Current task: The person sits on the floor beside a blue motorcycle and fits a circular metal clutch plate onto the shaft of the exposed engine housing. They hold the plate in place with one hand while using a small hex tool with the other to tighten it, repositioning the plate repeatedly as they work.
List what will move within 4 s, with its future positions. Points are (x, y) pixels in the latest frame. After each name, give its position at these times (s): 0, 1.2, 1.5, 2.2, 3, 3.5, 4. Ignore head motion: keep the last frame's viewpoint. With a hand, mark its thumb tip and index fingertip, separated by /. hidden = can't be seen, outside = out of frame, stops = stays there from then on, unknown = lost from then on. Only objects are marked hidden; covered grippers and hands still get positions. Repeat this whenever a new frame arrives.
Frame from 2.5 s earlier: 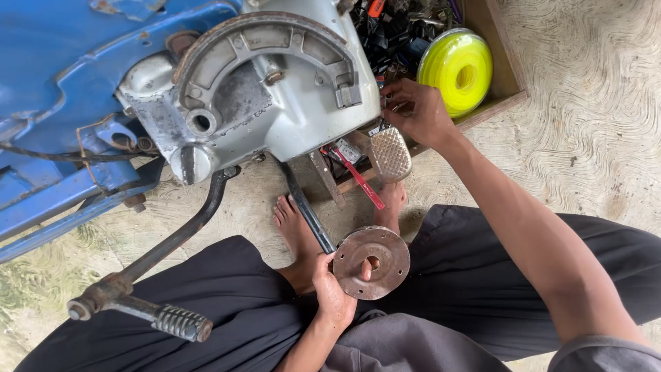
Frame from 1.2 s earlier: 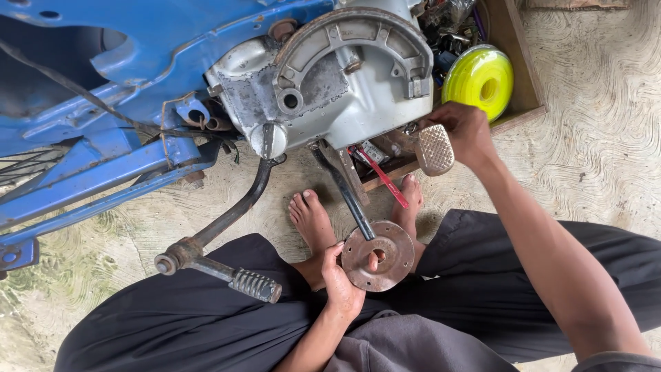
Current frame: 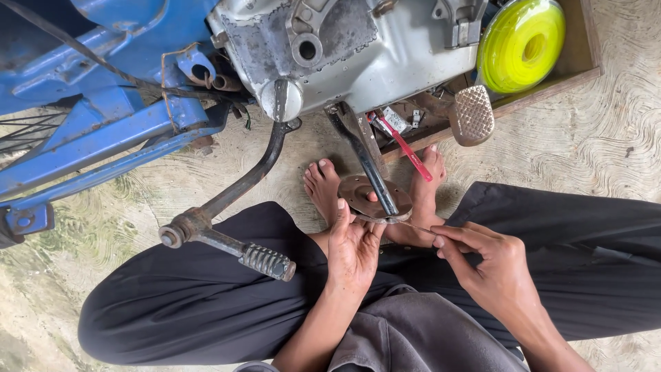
small thin metal hex tool: (421, 229) (403, 205) (399, 205) (398, 207) hidden hidden hidden
left hand: (340, 203)/(362, 192) (352, 195)/(359, 204) (351, 195)/(360, 200) (352, 201)/(364, 204) (359, 194)/(368, 199) stops
right hand: (442, 247)/(434, 234) (413, 211)/(412, 214) (407, 213)/(410, 215) (398, 209)/(404, 219) (400, 234)/(400, 225) (387, 222)/(398, 230) (389, 221)/(402, 238)

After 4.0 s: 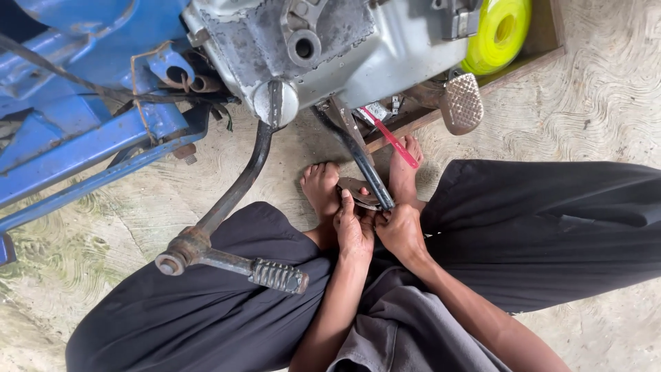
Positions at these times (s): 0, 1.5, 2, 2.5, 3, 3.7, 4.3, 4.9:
left hand: (347, 190)/(351, 196) (347, 188)/(353, 192) (351, 186)/(355, 189) (352, 191)/(353, 196) (352, 191)/(352, 196) (356, 193)/(365, 201) (359, 192)/(363, 202) (360, 196)/(353, 198)
right hand: (382, 215)/(397, 231) (388, 211)/(404, 215) (373, 202)/(392, 208) (377, 209)/(391, 206) (391, 209)/(403, 210) (391, 211)/(402, 208) (384, 217)/(392, 214) (391, 207)/(403, 214)

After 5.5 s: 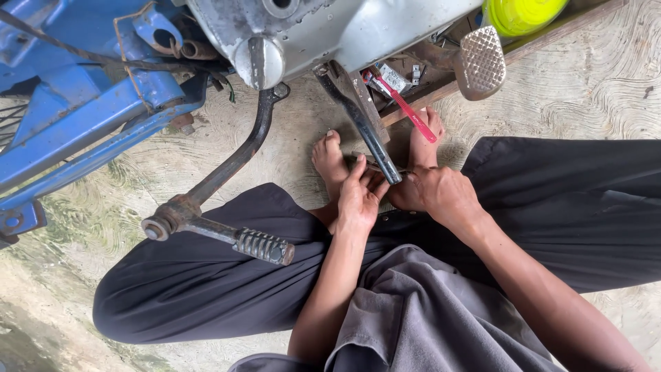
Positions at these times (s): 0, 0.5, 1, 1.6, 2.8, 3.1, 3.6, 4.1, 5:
round metal clutch plate: (370, 166) (370, 165) (371, 163) (371, 159) (392, 164) (392, 162) (395, 163) (396, 165) (372, 174)
small thin metal hex tool: (406, 172) (426, 165) (405, 173) hidden (397, 177) (400, 176) (403, 173) (404, 173) (409, 179)
left hand: (363, 153)/(366, 164) (361, 166)/(367, 174) (378, 170)/(375, 172) (381, 166)/(380, 161) (381, 178)/(382, 177) (383, 179)/(378, 182) (397, 170)/(382, 173) (398, 169)/(383, 171) (382, 181)/(371, 177)
right hand: (412, 175)/(417, 179) (437, 170)/(437, 170) (415, 178)/(416, 182) (414, 182)/(409, 170) (408, 175)/(419, 175) (419, 173)/(422, 180) (422, 174)/(424, 176) (422, 177)/(422, 177) (418, 190)/(431, 193)

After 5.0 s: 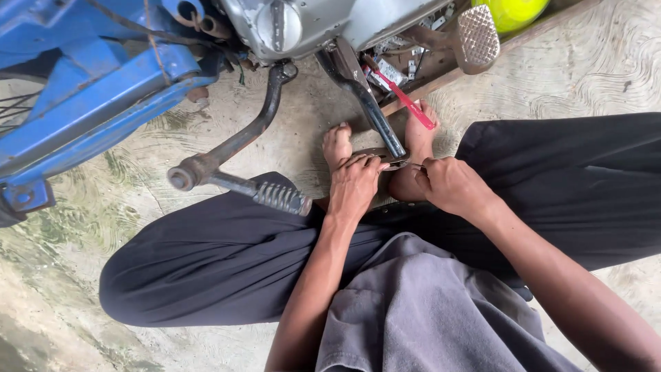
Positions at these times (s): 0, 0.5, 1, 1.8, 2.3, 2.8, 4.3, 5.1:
round metal clutch plate: (377, 157) (378, 156) (384, 157) (413, 193) (415, 204) (405, 168) (392, 169) (395, 167)
small thin metal hex tool: (411, 164) (412, 162) (407, 162) (460, 207) (469, 221) (417, 186) hidden hidden
left hand: (387, 162)/(376, 161) (380, 168)/(380, 163) (382, 177)/(380, 166) (415, 215)/(422, 188) (428, 223)/(429, 200) (394, 182)/(400, 167) (381, 178)/(386, 166) (386, 182)/(387, 165)
right hand: (420, 174)/(433, 178) (428, 172)/(431, 172) (417, 162)/(427, 170) (482, 212)/(480, 221) (484, 223)/(487, 241) (430, 193)/(437, 200) (396, 183)/(413, 186) (396, 195)/(416, 191)

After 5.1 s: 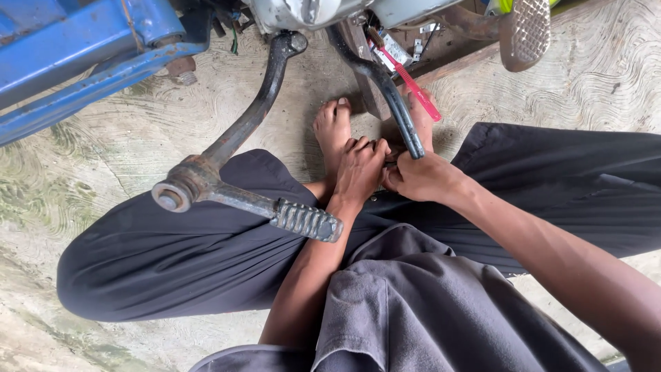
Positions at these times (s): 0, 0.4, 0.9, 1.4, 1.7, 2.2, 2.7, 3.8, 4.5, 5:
small thin metal hex tool: hidden hidden (394, 162) (399, 162) (399, 157) (410, 152) (410, 155) (409, 160) hidden hidden
left hand: (381, 170)/(385, 153) (381, 167)/(385, 154) (382, 161)/(389, 153) (395, 166)/(387, 156) (392, 164)/(385, 155) (394, 164)/(389, 153) (392, 165)/(390, 154) (386, 173)/(393, 155) stops
right hand: (390, 185)/(410, 180) (388, 166)/(410, 172) (411, 160)/(417, 164) (426, 155)/(426, 153) (423, 161)/(424, 158) (427, 171)/(439, 170) (431, 164)/(452, 166) (428, 164)/(438, 163) (407, 167)/(423, 168) (417, 171)/(417, 170)

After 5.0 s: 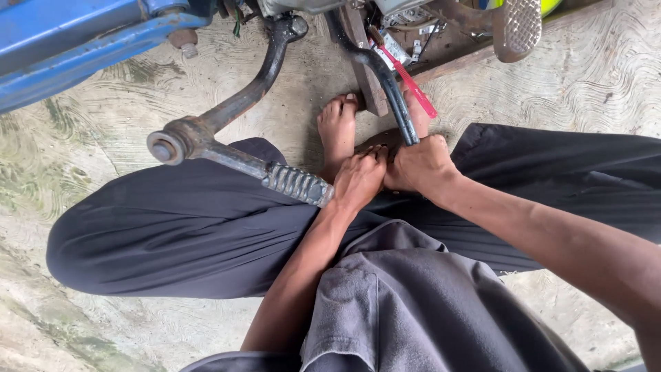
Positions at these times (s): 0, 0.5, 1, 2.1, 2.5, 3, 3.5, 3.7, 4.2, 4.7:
round metal clutch plate: (382, 142) (381, 143) (380, 140) (396, 144) (394, 146) (394, 143) (394, 144) (394, 137) stops
left hand: (375, 164)/(380, 151) (378, 163)/(382, 149) (394, 153)/(380, 154) (397, 157)/(389, 158) (385, 165)/(391, 153) (385, 169)/(391, 153) (387, 167)/(393, 155) (383, 165)/(388, 152) (389, 162)/(386, 160) (395, 157)/(389, 150)
right hand: (411, 163)/(412, 162) (419, 153)/(419, 151) (417, 148)/(418, 147) (420, 152)/(421, 147) (433, 162)/(437, 162) (429, 149)/(434, 154) (417, 169)/(417, 147) (425, 149)/(426, 145) (422, 141)/(432, 152) (425, 146)/(426, 150)

